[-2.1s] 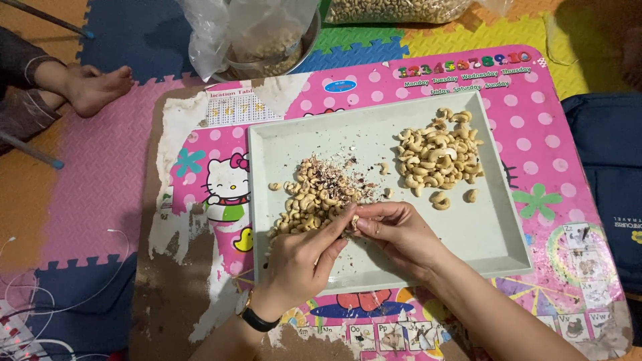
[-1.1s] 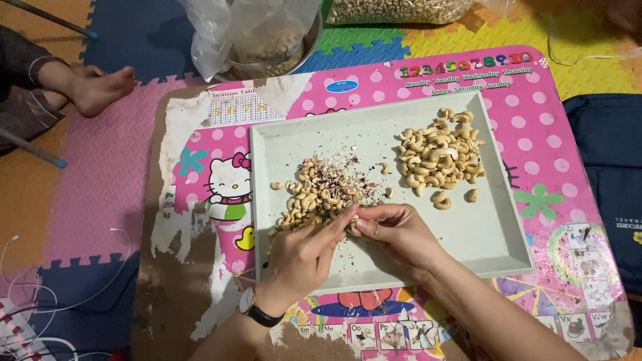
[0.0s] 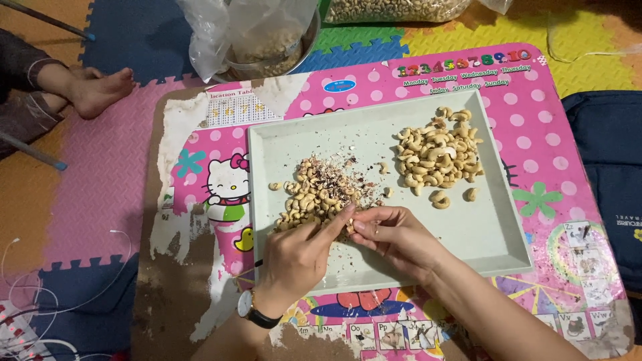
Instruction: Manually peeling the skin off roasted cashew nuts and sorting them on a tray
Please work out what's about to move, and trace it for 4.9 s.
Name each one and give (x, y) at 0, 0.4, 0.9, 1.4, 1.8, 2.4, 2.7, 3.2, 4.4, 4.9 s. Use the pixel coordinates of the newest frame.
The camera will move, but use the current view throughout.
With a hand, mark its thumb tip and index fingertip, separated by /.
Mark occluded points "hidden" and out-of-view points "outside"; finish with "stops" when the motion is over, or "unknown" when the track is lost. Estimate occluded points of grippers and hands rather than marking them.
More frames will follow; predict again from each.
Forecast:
cashew nut: (350, 227) (352, 227) (350, 228) (349, 218) (353, 215) (355, 217) (356, 215) (354, 217) (351, 222) (349, 223)
left hand: (326, 227)/(350, 207) (325, 236)/(351, 205) (323, 228)/(351, 204) (329, 231)/(336, 200) (338, 240)/(345, 207) (339, 237)/(349, 206) (338, 237)/(349, 207) (337, 238)/(348, 202) (335, 235)/(350, 201) (334, 231)/(347, 205)
right hand: (361, 228)/(355, 219) (363, 227)/(358, 220) (360, 230)/(354, 222) (363, 226)/(352, 211) (363, 223)/(355, 203) (363, 226)/(359, 210) (363, 227)/(358, 210) (364, 229)/(358, 212) (360, 232)/(352, 218) (358, 235)/(351, 218)

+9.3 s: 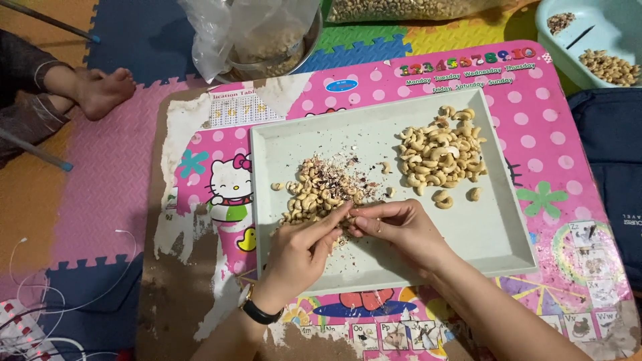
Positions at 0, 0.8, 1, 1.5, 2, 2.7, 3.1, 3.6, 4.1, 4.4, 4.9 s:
small black peeling knife: hidden hidden hidden hidden (263, 265) (326, 233) (268, 268) stops
left hand: (334, 231)/(348, 201) (331, 233)/(347, 200) (335, 230)/(349, 199) (333, 233)/(350, 202) (330, 229)/(350, 206) (338, 229)/(336, 209) (337, 231)/(346, 200) stops

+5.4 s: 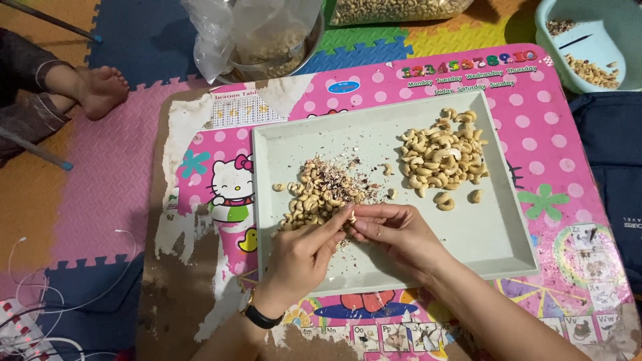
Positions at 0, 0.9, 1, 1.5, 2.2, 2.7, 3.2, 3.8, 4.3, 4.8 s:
cashew nut: (352, 218) (352, 221) (351, 220) (351, 220) (354, 223) (356, 219) (350, 222) (351, 226) (348, 229) (347, 231)
left hand: (333, 235)/(349, 203) (329, 236)/(349, 214) (332, 237)/(349, 210) (331, 233)/(350, 211) (334, 234)/(352, 212) (324, 237)/(326, 228) (322, 247)/(336, 215) (313, 241)/(340, 215) (321, 240)/(339, 221) (318, 240)/(340, 221)

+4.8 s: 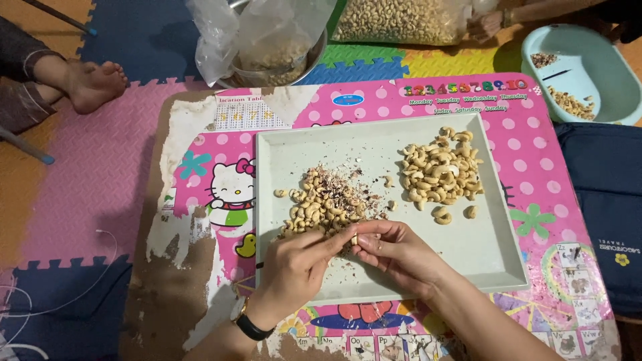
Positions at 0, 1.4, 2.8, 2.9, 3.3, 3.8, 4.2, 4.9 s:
cashew nut: (354, 240) (357, 241) (361, 225) (360, 227) (362, 240) stops
left hand: (329, 247)/(355, 228) (330, 252)/(355, 232) (335, 245)/(352, 219) (339, 249)/(352, 213) (338, 255)/(363, 227) (342, 255)/(364, 227) (341, 255)/(363, 228) (340, 252)/(360, 223)
right hand: (363, 244)/(352, 230) (362, 246)/(352, 231) (367, 232)/(360, 217) (366, 236)/(358, 217) (369, 237)/(362, 227) stops

